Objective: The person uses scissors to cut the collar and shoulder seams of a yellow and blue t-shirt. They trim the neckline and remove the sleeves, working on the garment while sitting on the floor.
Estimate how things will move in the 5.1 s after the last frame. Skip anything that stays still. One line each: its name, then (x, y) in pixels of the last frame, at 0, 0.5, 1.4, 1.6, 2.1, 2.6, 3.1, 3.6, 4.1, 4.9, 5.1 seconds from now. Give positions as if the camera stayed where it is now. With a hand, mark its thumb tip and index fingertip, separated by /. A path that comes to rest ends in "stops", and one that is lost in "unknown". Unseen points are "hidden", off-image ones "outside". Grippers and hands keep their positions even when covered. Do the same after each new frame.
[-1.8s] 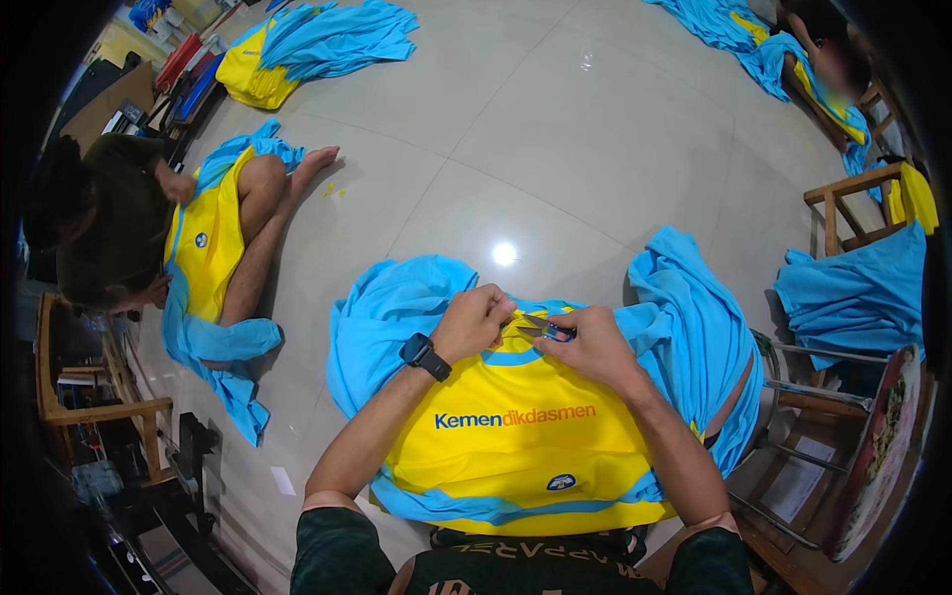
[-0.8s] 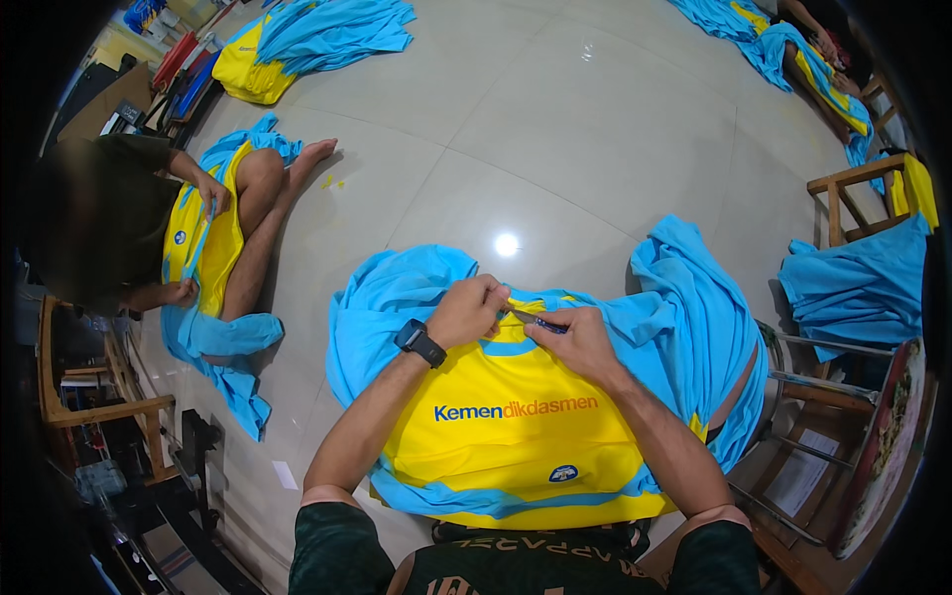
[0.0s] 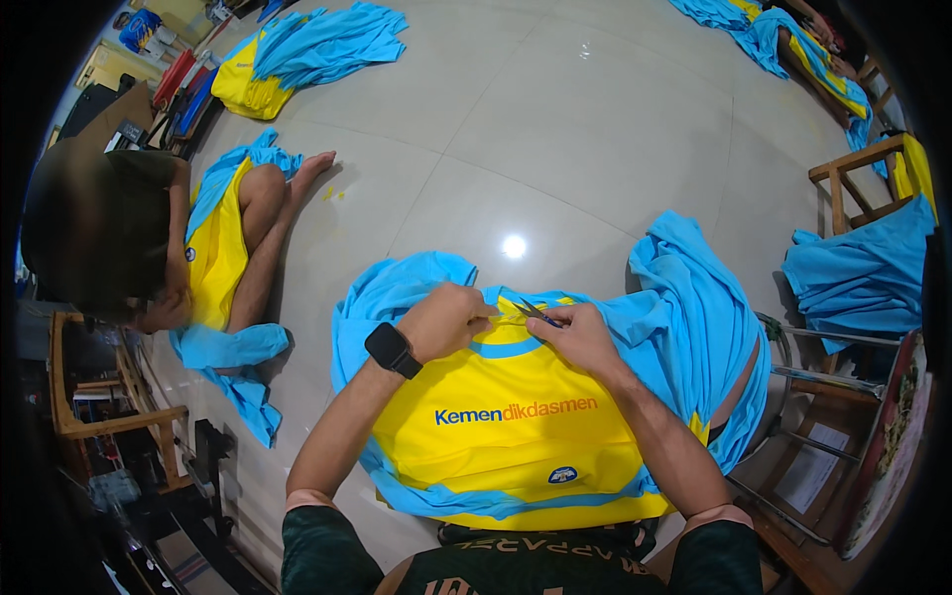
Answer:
small blue-handled thread snips: (540, 315) (542, 316) (540, 317) (537, 317) (527, 322) (520, 320) (547, 278) (535, 297) (534, 295) (531, 320) (527, 318)
left hand: (490, 327)/(493, 313) (488, 308)/(494, 301) (488, 316)/(492, 313) (488, 301)/(487, 303) (491, 296)/(487, 298) (492, 293)/(488, 293) (343, 439)/(343, 441) (349, 378)/(344, 368) (508, 319)/(515, 308) (491, 300)/(491, 294) (489, 298)/(490, 295)
right hand: (531, 324)/(538, 321) (531, 321)/(539, 321) (530, 322)/(538, 319) (529, 326)/(537, 320) (516, 328)/(521, 318) (509, 322)/(517, 319) (534, 290)/(540, 281) (523, 316)/(525, 306) (521, 316)/(522, 306) (519, 329)/(527, 316) (516, 325)/(524, 316)

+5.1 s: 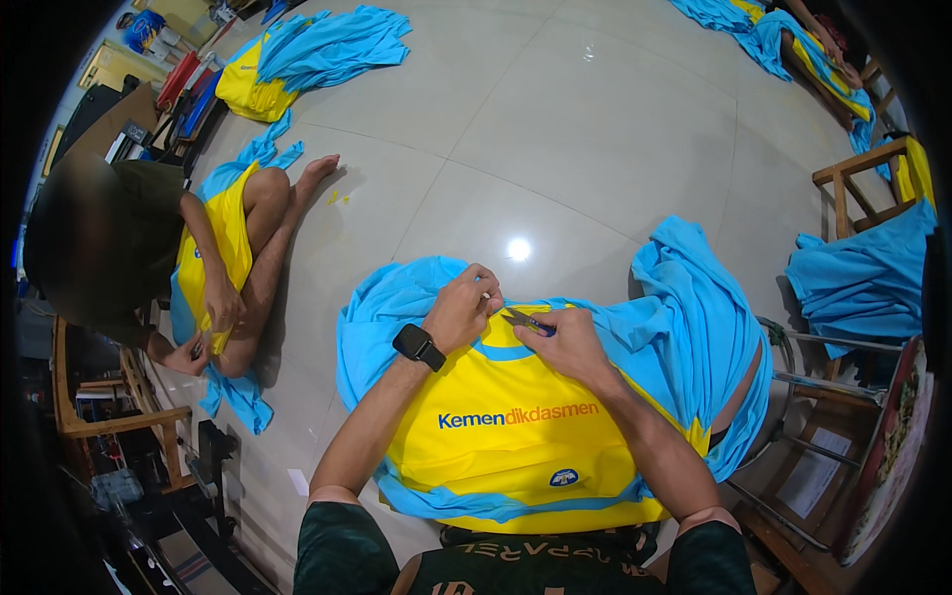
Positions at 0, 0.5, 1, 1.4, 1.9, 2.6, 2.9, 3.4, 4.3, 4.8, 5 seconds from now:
small blue-handled thread snips: (531, 323) (560, 290) (562, 295) (593, 278) (601, 283) (610, 283) (609, 285) (609, 296) (596, 317) (585, 312) (603, 307)
left hand: (494, 303)/(494, 299) (422, 301)/(417, 300) (323, 427)/(330, 432) (465, 319)/(463, 301) (549, 310)/(558, 302) (570, 331)/(563, 321) (559, 323)/(555, 318) (550, 315)/(562, 319) (542, 325)/(553, 325) (328, 452)/(324, 456) (328, 426)/(320, 420)
right hand: (520, 330)/(528, 321) (552, 292)/(557, 296) (552, 322)/(570, 306) (574, 302)/(574, 296) (589, 307)/(580, 307) (587, 303)/(579, 302) (585, 304)/(580, 303) (595, 310)/(602, 298) (593, 331)/(602, 309) (590, 321)/(597, 298) (617, 318)/(612, 305)

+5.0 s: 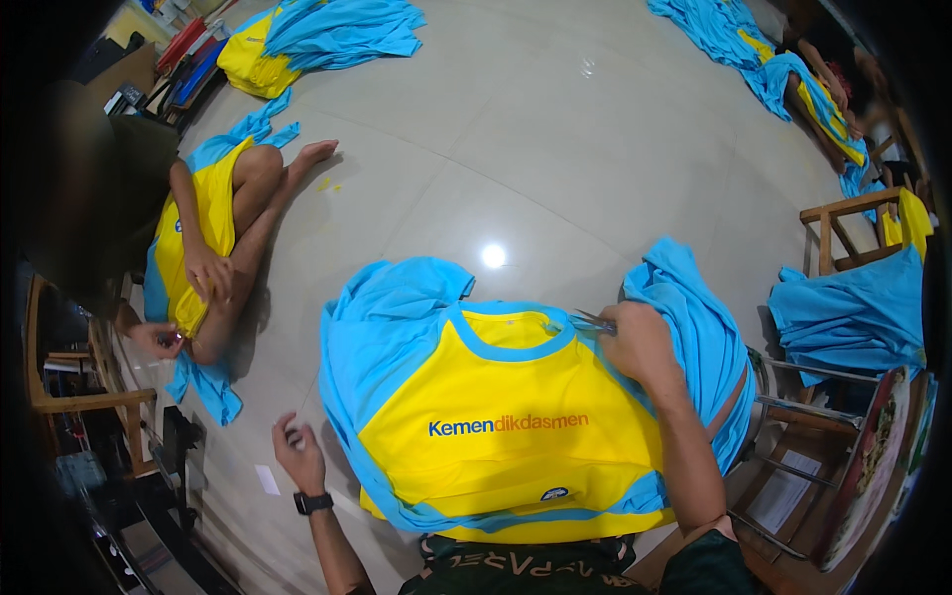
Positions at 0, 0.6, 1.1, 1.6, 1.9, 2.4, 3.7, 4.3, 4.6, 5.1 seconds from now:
small blue-handled thread snips: (597, 323) (705, 375) (655, 531) (726, 394) (750, 306) hidden (603, 318) (634, 292) (636, 293) (629, 297)
yellow and blue t-shirt: (509, 425) (522, 441) (533, 555) (518, 524) stops
yellow and blue t-shirt: hidden (536, 326) (536, 326) (537, 427) stops
left hand: (303, 424)/(294, 417) (468, 372)/(467, 340) (460, 568)/(463, 548) (554, 335)/(551, 327) (552, 323)/(557, 312) (579, 303)/(575, 300) (581, 306)/(586, 307) (564, 292)/(573, 293) (581, 312)/(587, 297) (604, 344)/(614, 332)
right hand: (610, 335)/(605, 321) (700, 382)/(682, 360) (658, 541)/(653, 531) (644, 319)/(663, 315) (737, 312)/(747, 309) (658, 315)/(671, 307) (597, 333)/(602, 317) (612, 308)/(618, 318) (617, 306)/(625, 318) (610, 315)/(604, 306)

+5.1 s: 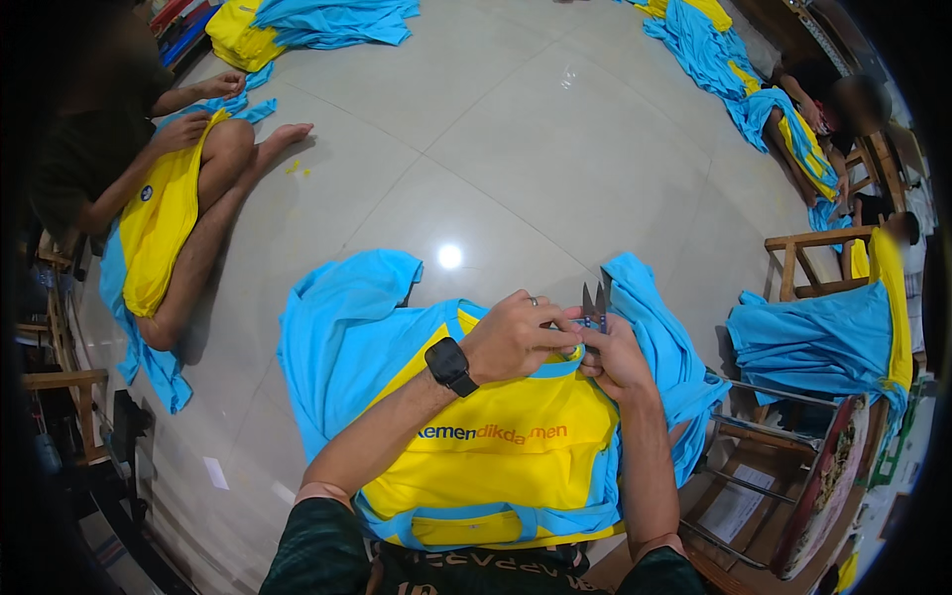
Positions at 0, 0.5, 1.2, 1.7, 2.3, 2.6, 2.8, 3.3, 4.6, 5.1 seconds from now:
small blue-handled thread snips: (593, 309) (589, 312) (607, 326) (584, 337) (619, 319) (587, 336) (594, 327) (604, 309) (596, 313) (549, 342)
left hand: (566, 355)/(578, 344) (566, 330)/(560, 332) (554, 315)/(549, 328) (560, 315)/(556, 326) (557, 307)/(555, 320) (539, 294)/(537, 290) (519, 274)/(519, 252) (522, 348)/(530, 334) (518, 300)/(515, 308) (513, 296)/(514, 314)
right hand: (573, 326)/(568, 316) (569, 326)/(564, 319) (597, 335)/(606, 323) (582, 346)/(597, 338) (579, 339)/(600, 326) (557, 360)/(576, 346) (569, 350)/(584, 343) (591, 338)/(597, 329) (578, 320)/(591, 317) (535, 351)/(547, 338)

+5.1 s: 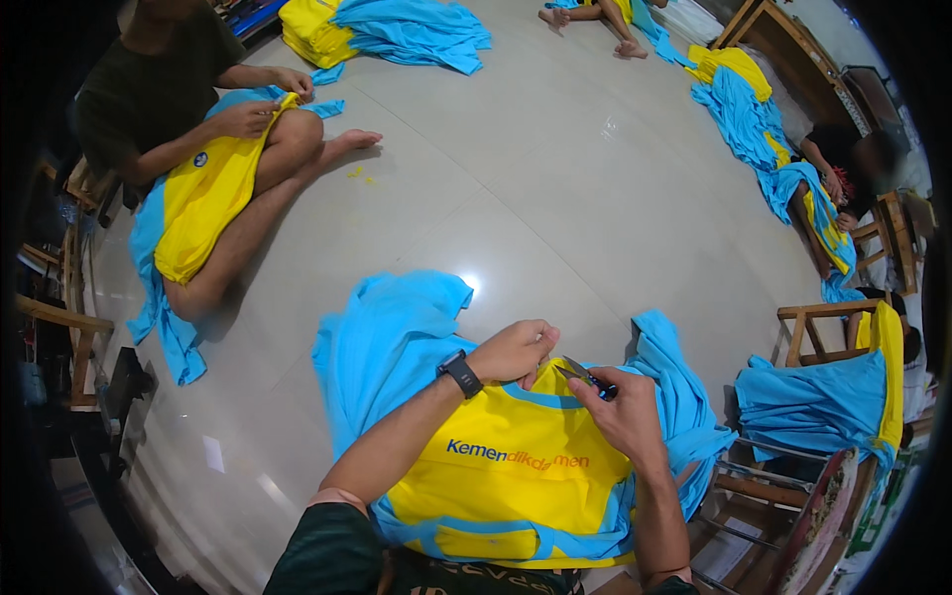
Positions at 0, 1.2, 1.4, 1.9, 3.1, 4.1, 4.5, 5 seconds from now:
small blue-handled thread snips: (589, 379) (591, 372) (583, 367) (592, 356) (568, 390) (562, 366) (568, 370) (552, 388)
left hand: (559, 334)/(555, 351) (553, 336)/(551, 353) (555, 329)/(551, 345) (559, 343)/(568, 321) (534, 347)/(525, 358) (531, 341)/(524, 350) (529, 278)/(525, 261) (475, 385)/(490, 353)
right hand: (576, 385)/(586, 376) (574, 381)/(580, 378) (568, 371)/(578, 356) (580, 376)/(582, 370) (555, 398)/(570, 390) (547, 380)/(560, 381) (549, 379)/(567, 384) (560, 397)/(568, 390)

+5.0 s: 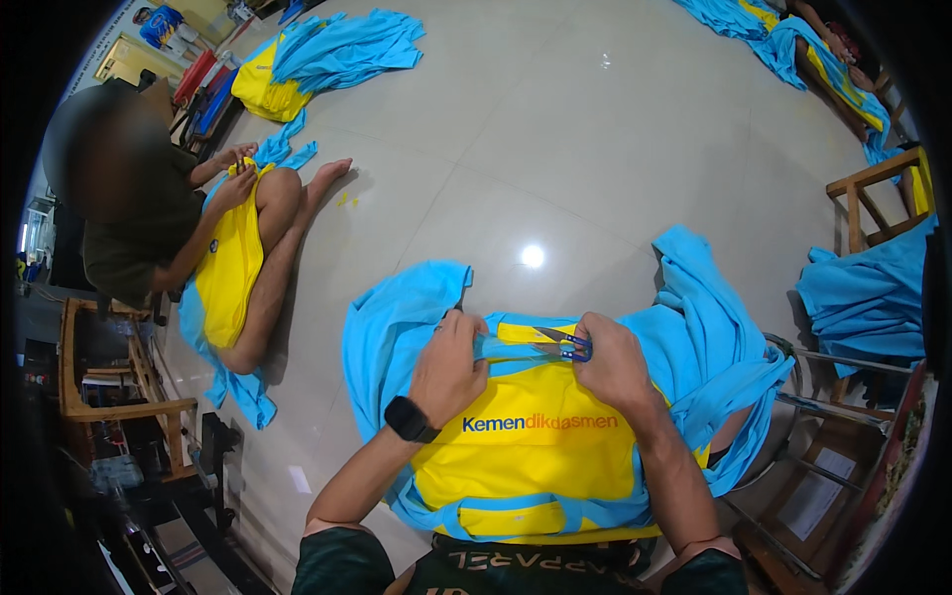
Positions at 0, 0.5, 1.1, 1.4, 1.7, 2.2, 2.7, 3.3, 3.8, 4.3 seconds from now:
small blue-handled thread snips: (565, 345) (551, 361) (542, 371) (540, 372) (541, 371) (545, 374) (546, 374) (543, 375) (542, 367) (524, 372)
left hand: (479, 361)/(483, 326) (478, 390)/(476, 378) (479, 377)/(477, 372) (470, 370)/(470, 368) (475, 368)/(472, 365) (488, 373)/(486, 370) (480, 362)/(478, 360) stops
right hand: (577, 353)/(584, 344) (546, 372)/(562, 356) (545, 379)/(555, 367) (546, 380)/(554, 367) (548, 380)/(556, 367) (555, 380)/(563, 369) (554, 382)/(565, 369) (555, 382)/(566, 370) (524, 379)/(541, 362) (513, 385)/(529, 368)

